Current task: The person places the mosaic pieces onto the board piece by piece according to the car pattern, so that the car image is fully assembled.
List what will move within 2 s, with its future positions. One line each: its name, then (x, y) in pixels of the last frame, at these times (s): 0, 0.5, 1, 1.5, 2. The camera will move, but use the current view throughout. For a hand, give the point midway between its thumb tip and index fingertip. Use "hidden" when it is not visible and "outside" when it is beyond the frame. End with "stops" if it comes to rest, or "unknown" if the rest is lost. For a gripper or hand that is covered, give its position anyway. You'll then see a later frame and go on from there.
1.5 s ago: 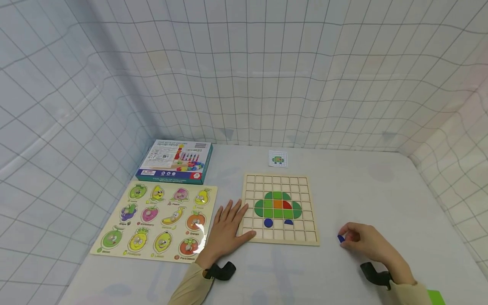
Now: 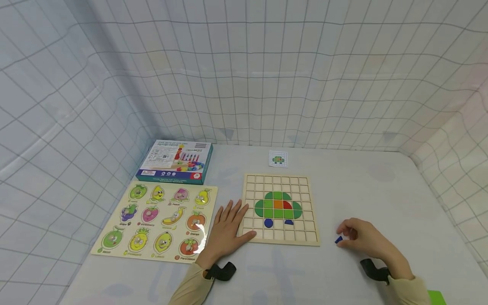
blue semicircle mosaic piece: (339, 240) (340, 239) (324, 233) (294, 228) (288, 226)
right hand: (330, 240) (331, 241) (316, 235) (287, 230) (282, 227)

